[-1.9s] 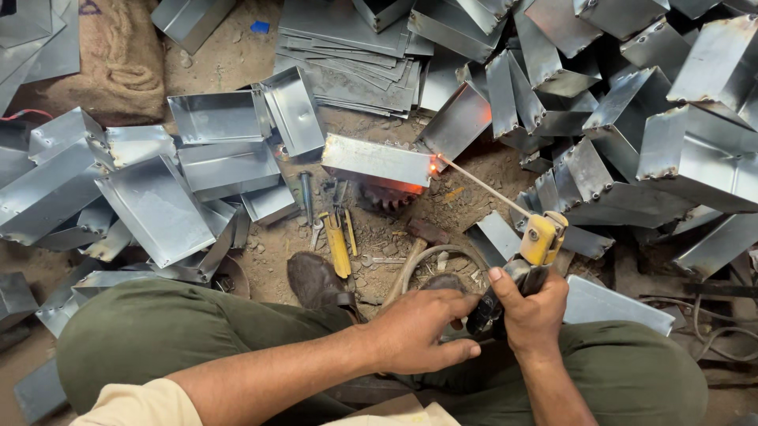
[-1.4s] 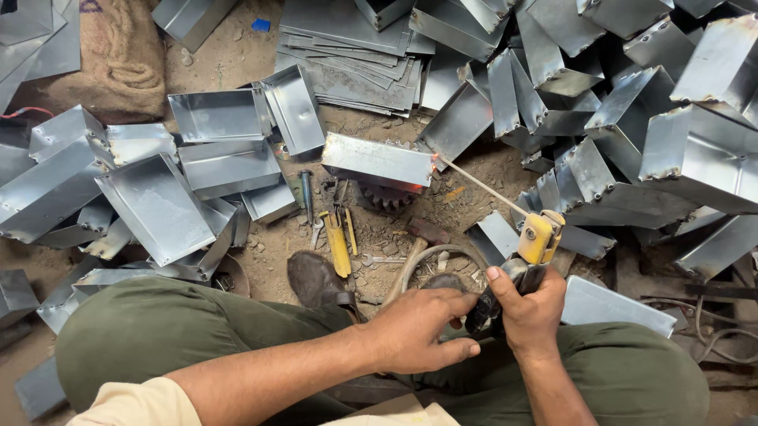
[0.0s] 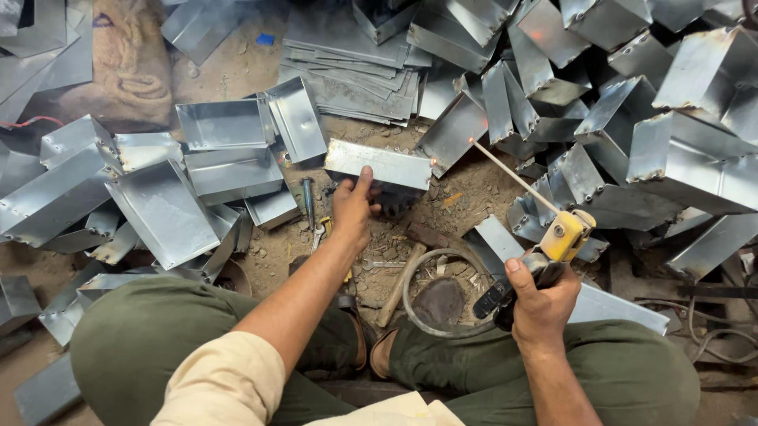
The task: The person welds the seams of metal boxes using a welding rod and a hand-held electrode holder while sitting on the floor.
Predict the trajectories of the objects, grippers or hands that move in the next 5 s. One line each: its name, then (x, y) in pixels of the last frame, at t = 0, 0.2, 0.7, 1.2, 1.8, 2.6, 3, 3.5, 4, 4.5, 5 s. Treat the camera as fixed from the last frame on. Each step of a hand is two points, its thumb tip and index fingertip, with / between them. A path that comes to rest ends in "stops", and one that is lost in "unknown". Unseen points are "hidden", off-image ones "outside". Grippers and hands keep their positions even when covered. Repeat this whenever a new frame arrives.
yellow and black electrode holder with welding rod: (550, 254) (552, 256) (555, 254) (555, 252) (554, 252) (554, 252) (558, 244) (551, 231) (497, 154) (560, 218) (551, 230)
open rectangular sheet-metal box: (378, 168) (378, 168) (395, 190) (383, 175) (390, 172) (309, 126) (301, 116) stops
open rectangular sheet-metal box: (47, 389) (47, 389) (47, 389) (47, 389) (47, 389) (47, 389) (47, 389) (47, 389) (63, 393) (61, 407) outside
left hand: (367, 169)/(371, 179) (368, 167)/(377, 173) (392, 179)/(394, 187) (407, 202)/(398, 209) (408, 218)/(401, 200) (324, 119)/(314, 113) (256, 121)/(247, 103) (102, 365)/(80, 361) (93, 362)/(78, 347) (103, 395)/(80, 359) (24, 420)/outside
right hand: (513, 262)/(522, 262) (513, 262)/(523, 262) (514, 263)/(527, 259) (515, 262)/(528, 257) (517, 260)/(528, 253) (520, 260)/(530, 255) (522, 253)/(533, 254) (501, 251)/(506, 249) (517, 239)/(520, 241) (533, 223)/(538, 230) (509, 247)/(532, 228)

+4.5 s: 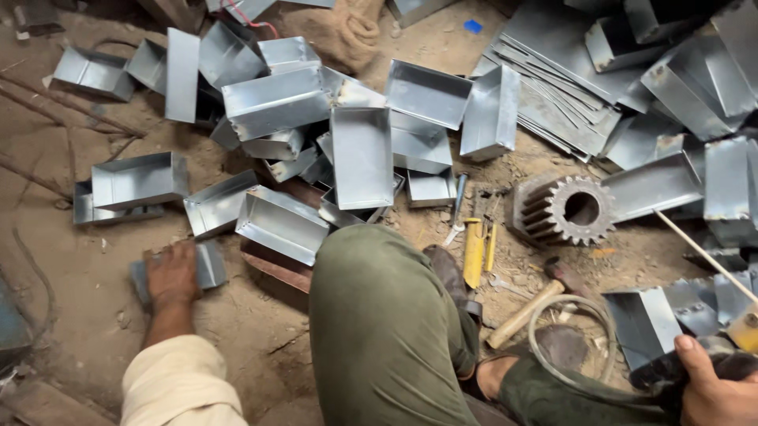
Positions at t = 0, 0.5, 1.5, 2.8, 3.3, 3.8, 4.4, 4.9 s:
yellow and black electrode holder with welding rod: (732, 346) (743, 358) (707, 385) (734, 395) (752, 400) (753, 402) (752, 397) (710, 383)
open rectangular sheet-metal box: (178, 272) (102, 217) (543, 215) (618, 210) (595, 201) (589, 205) (618, 211) (630, 215)
left hand: (197, 277)/(194, 237) (147, 267)/(73, 226) (539, 212)/(547, 199) (576, 218)/(602, 177) (589, 190)/(558, 125) (569, 181)/(595, 181) (569, 223)/(590, 181) (575, 219)/(601, 185)
right hand: (693, 334)/(690, 343) (673, 350)/(711, 344) (667, 371)/(667, 381) (681, 383)/(684, 387) (694, 385)/(705, 388) (694, 385)/(705, 386) (694, 383)/(703, 388) (654, 369)/(670, 381)

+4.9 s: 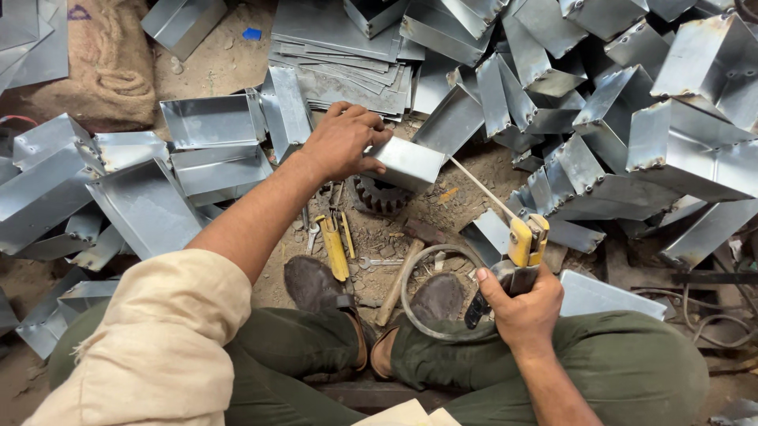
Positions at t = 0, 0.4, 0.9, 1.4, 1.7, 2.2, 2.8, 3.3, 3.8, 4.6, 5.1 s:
yellow and black electrode holder with welding rod: (522, 258) (519, 258) (521, 261) (520, 261) (519, 261) (536, 264) (524, 260) (524, 260) (533, 264) (523, 263) (540, 267)
left hand: (382, 177)/(389, 136) (380, 177)/(387, 141) (381, 177)/(387, 140) (381, 177)/(389, 140) (383, 174)/(388, 145) (380, 176)/(389, 147) (383, 176)/(392, 141) (379, 170)/(385, 150) (382, 175)/(387, 149) (383, 178)/(391, 143) (378, 181)/(378, 161)
right hand: (481, 271)/(501, 271) (479, 271)/(502, 269) (479, 273)/(503, 267) (483, 273)/(504, 270) (481, 273)/(500, 269) (494, 274)/(510, 275) (483, 273)/(502, 273) (486, 275)/(505, 274) (491, 275)/(511, 278) (484, 276)/(503, 271) (499, 279)/(516, 277)

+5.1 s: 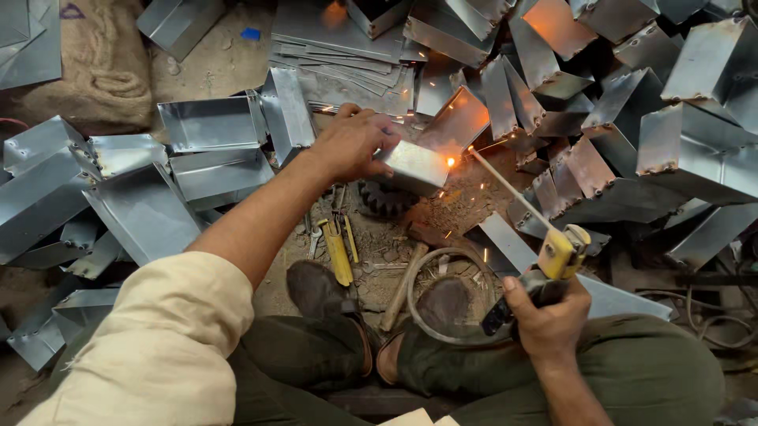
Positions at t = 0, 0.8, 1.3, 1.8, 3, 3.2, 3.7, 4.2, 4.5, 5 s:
yellow and black electrode holder with welding rod: (552, 270) (524, 266) (525, 265) (531, 266) (528, 263) (534, 266) (526, 266) (530, 265) (527, 267) (522, 263)
open rectangular sheet-metal box: (402, 160) (382, 155) stops
left hand: (385, 179)/(384, 159) (481, 370)/(472, 299) (482, 376)/(472, 302) (478, 379)/(476, 301) (481, 380)/(475, 304) (477, 381)/(477, 301) stops
right hand: (510, 281)/(526, 280) (485, 280)/(504, 277) (485, 279)/(502, 272) (489, 281)/(506, 280) (492, 283)/(508, 280) (493, 281)/(508, 282) (487, 281)/(504, 280) (491, 281)/(506, 279) (487, 280)/(503, 277) (485, 282)/(503, 279)

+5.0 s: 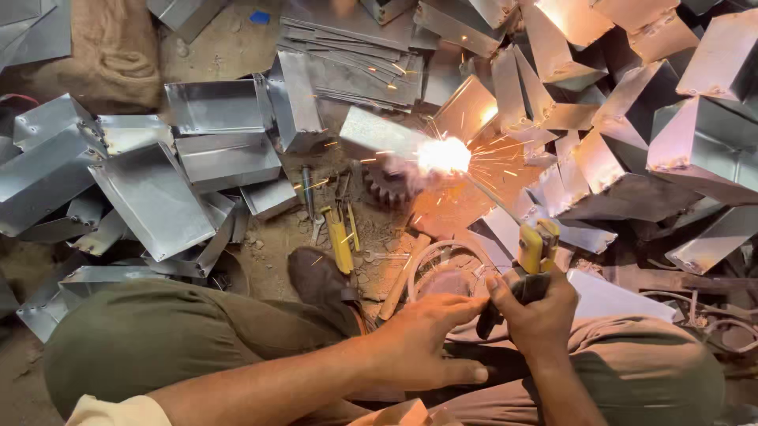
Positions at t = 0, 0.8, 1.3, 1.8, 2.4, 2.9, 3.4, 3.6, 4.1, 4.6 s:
yellow and black electrode holder with welding rod: (534, 264) (545, 274) (538, 270) (548, 269) (542, 276) (539, 275) (552, 272) (563, 273) stops
left hand: (480, 380)/(487, 296) (486, 391)/(490, 309) (484, 385)/(483, 300) (482, 383)/(485, 301) (483, 394)/(487, 311) (483, 395)/(485, 314) (483, 392)/(494, 307) (482, 391)/(496, 314) (391, 180)/(420, 113) (390, 176)/(387, 158)
right hand: (495, 281)/(513, 279) (502, 290)/(522, 289) (496, 282)/(515, 281) (506, 285)/(525, 278) (500, 292)/(518, 293) (497, 292)/(514, 287) (508, 291)/(527, 275) (518, 285)/(535, 279) (518, 280)/(534, 284) (516, 282)/(534, 285)

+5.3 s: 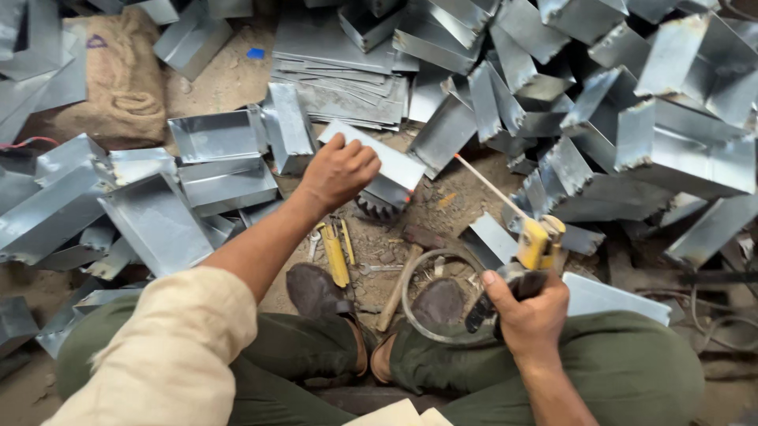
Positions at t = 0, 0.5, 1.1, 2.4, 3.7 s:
yellow and black electrode holder with welding rod: (529, 263) (521, 258) (544, 263) (326, 236) (310, 249)
left hand: (367, 167)/(363, 167) (355, 172)/(359, 164) (389, 274)/(387, 257) (347, 255)/(310, 255) (321, 172)/(331, 112)
right hand: (488, 274)/(506, 281) (480, 273)/(496, 274) (540, 263)/(519, 265) (406, 268)/(419, 263) (398, 268)/(426, 258)

